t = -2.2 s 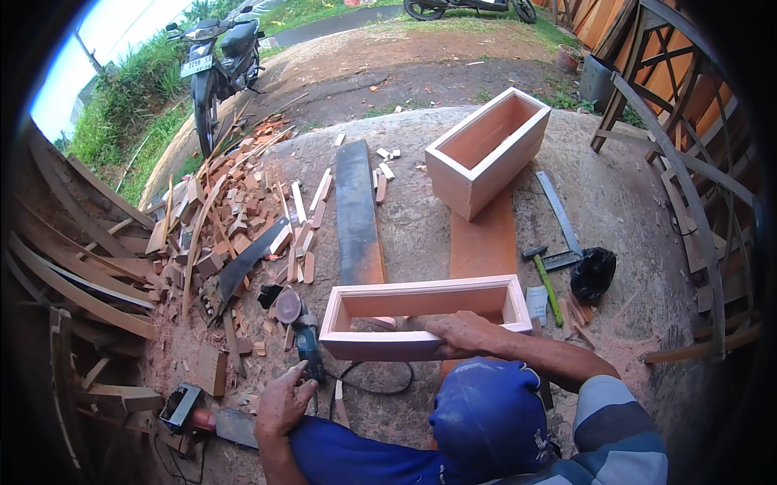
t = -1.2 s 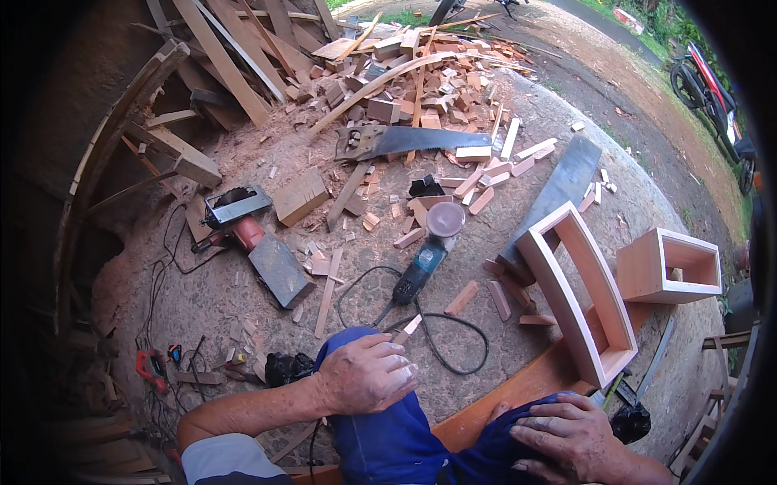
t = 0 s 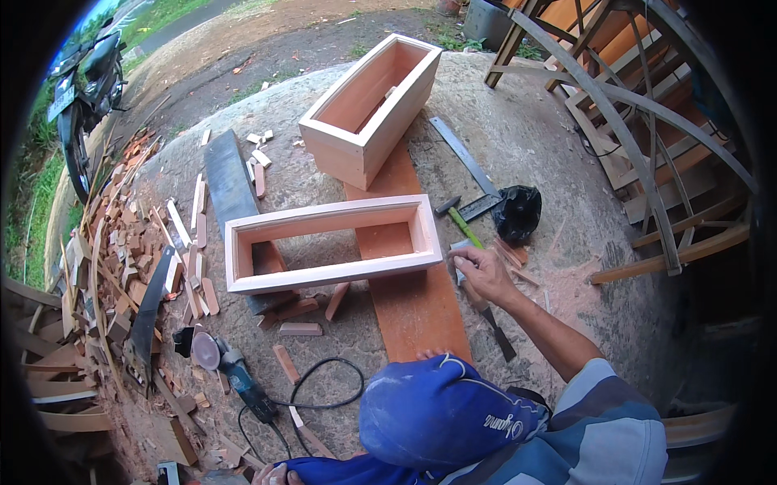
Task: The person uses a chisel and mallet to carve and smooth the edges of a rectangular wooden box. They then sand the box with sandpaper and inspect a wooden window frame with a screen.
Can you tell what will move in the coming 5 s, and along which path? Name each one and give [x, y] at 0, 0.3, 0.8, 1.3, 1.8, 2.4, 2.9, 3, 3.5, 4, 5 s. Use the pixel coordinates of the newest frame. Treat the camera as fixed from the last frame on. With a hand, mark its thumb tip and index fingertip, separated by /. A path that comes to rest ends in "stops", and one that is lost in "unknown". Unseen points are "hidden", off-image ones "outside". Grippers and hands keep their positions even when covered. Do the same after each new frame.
left hand: [290, 473]/[284, 465] [311, 399]/[297, 376] [383, 237]/[370, 246] [385, 241]/[372, 252] [386, 240]/[373, 254] [387, 240]/[373, 251] [387, 238]/[373, 251] [387, 238]/[373, 251] [388, 238]/[375, 251] [388, 239]/[375, 250] [384, 238]/[369, 243]
right hand: [456, 259]/[451, 254] [454, 196]/[449, 191] [415, 171]/[403, 158] [437, 163]/[431, 146] [431, 181]/[425, 174] [433, 169]/[430, 162] [437, 187]/[441, 183] [439, 183]/[442, 181] [444, 178]/[442, 176] [439, 164]/[437, 162] [424, 193]/[426, 194]

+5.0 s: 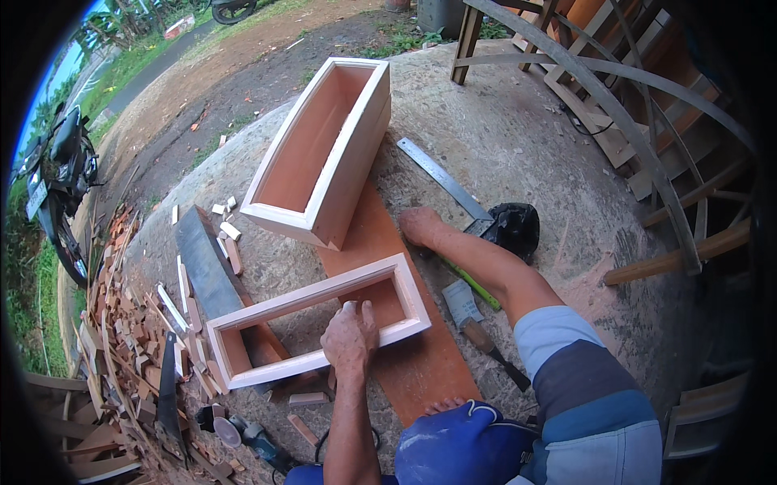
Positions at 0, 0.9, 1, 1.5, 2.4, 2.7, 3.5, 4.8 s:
metal try square: [448, 183] [446, 181] [443, 180] [473, 157] [285, 395] [267, 413] [267, 404] [218, 463]
piece of sandpaper: [461, 302] [461, 302] [461, 302] [461, 302] [458, 290] [522, 246] [514, 228] hidden
black plastic bag: [512, 230] [512, 230] [512, 230] [512, 230] [512, 230] [512, 230] [513, 230] [514, 213]
left hand: [367, 304]/[355, 307] [363, 304]/[352, 308] [363, 304]/[352, 309] [362, 301]/[350, 300] [327, 391]/[336, 381] [307, 404]/[316, 391] [315, 400]/[324, 389] [250, 458]/[261, 449]
right hand: [408, 227]/[411, 226] [468, 218]/[471, 205] [464, 217]/[469, 199] [498, 205]/[502, 186] [470, 278]/[476, 271] [524, 241]/[514, 240] [496, 258]/[510, 232] [549, 195]/[539, 188]

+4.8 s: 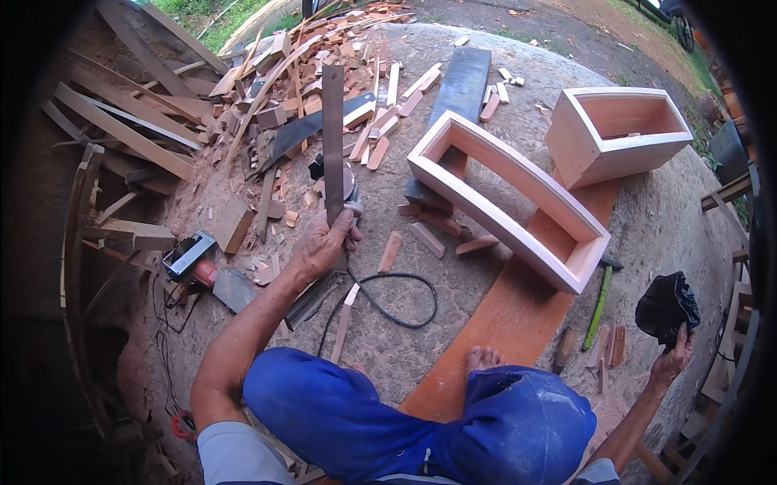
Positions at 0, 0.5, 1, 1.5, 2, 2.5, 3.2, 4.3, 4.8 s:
metal try square: [333, 182] [343, 277] [351, 331] [355, 308] [355, 308] [355, 308] [355, 308] hidden hidden
green-handled hammer: [600, 303] [600, 303] [600, 303] [600, 303] [603, 289] [603, 284] [403, 287] hidden [426, 398]
wooden-handled chisel: [563, 352] [563, 352] [563, 352] [552, 368] [616, 286] [624, 275] [398, 259] hidden hidden
black plastic bag: [667, 308] [496, 258] [379, 253] stops
left hand: [351, 214]/[361, 221] [377, 306]/[372, 304] [359, 310]/[353, 311] [345, 296]/[335, 312] [339, 297]/[339, 304] [247, 285]/[262, 282] [297, 345]/[296, 329] outside outside
right hand: [685, 329]/[685, 319] [533, 263]/[531, 266] [412, 295]/[414, 263] [545, 385]/[557, 379] [595, 307]/[610, 307] [582, 294]/[588, 286] [407, 294]/[418, 286] outside/[471, 460] outside

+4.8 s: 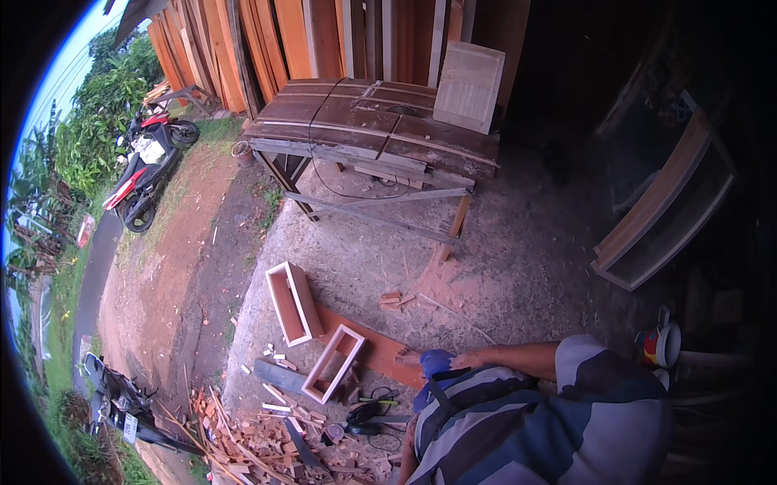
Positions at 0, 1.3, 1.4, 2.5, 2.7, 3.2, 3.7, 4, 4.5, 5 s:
left hand: [424, 413]/[428, 416] [500, 245]/[497, 250] [502, 240]/[499, 245] [595, 221]/[591, 222] [585, 227]/[583, 226] [587, 194]/[583, 196] [584, 170]/[584, 170] [581, 190]/[578, 190] [580, 179]/[576, 181] [617, 198]/[616, 204]
right hand: [453, 376]/[445, 371] [573, 293]/[564, 295] [572, 289]/[563, 291] [654, 217]/[650, 221] [683, 175]/[686, 171] [708, 150]/[709, 150] [728, 178]/[729, 178] [724, 173]/[724, 175] [638, 217]/[635, 220] [546, 286]/[545, 283]

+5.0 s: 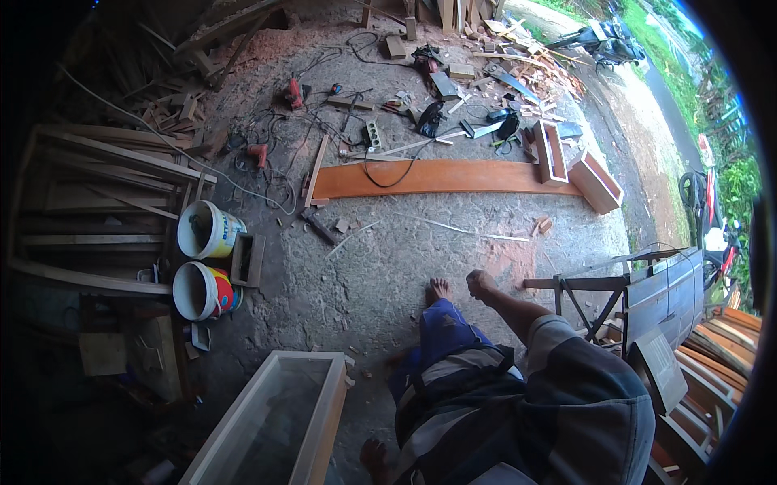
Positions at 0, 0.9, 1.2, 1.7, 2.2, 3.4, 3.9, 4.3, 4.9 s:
piece of sandpaper: hidden hidden hidden hidden hidden hidden hidden [512, 140] [537, 116]
left hand: [385, 443]/[379, 437] [390, 276]/[389, 280] [401, 221]/[398, 231] [482, 176]/[456, 178] [475, 161]/[457, 155] [465, 158]/[449, 152] [470, 152]/[455, 145] [475, 147]/[460, 140] [495, 158]/[478, 154]
right hand: [468, 280]/[466, 285] [492, 192]/[490, 195] [504, 174]/[500, 179] [486, 142]/[485, 148] [432, 117]/[434, 121] [512, 131]/[520, 135] [497, 136]/[496, 134] [514, 142]/[515, 140] [542, 128]/[541, 123]

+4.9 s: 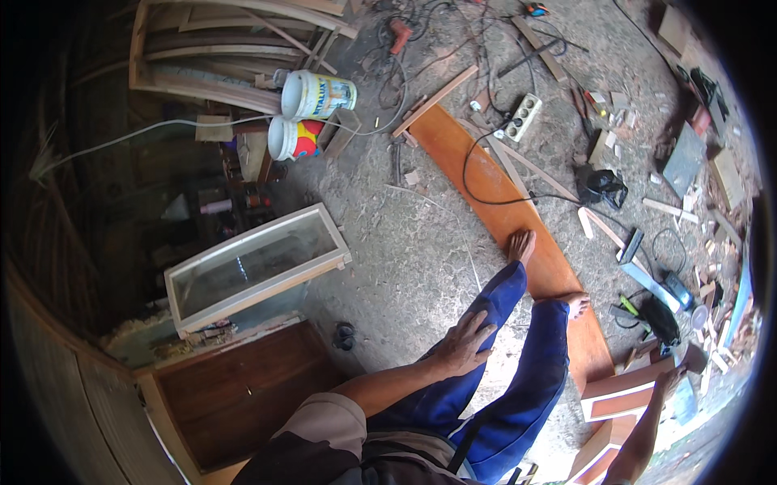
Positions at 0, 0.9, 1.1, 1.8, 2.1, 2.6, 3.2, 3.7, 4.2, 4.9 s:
piece of sandpaper: [693, 358] [300, 314] [283, 316] [190, 309] [226, 300] [231, 295] [252, 286] [173, 288] [183, 313] [167, 273]
left hand: [488, 352]/[494, 324] [303, 316]/[314, 318] [283, 316]/[293, 311] [186, 342]/[188, 338] [180, 331]/[184, 327] [180, 335]/[182, 330] [182, 335]/[186, 332] [182, 332]/[184, 329] [182, 332]/[183, 329] [186, 343]/[188, 340]
right hand: [673, 371]/[683, 367] [297, 327]/[306, 325] [280, 327]/[282, 322] [200, 314]/[193, 310] [232, 307]/[227, 302] [238, 303]/[229, 297] [252, 293]/[252, 286] [177, 296]/[179, 291] [180, 312]/[180, 307] [173, 287]/[169, 280]

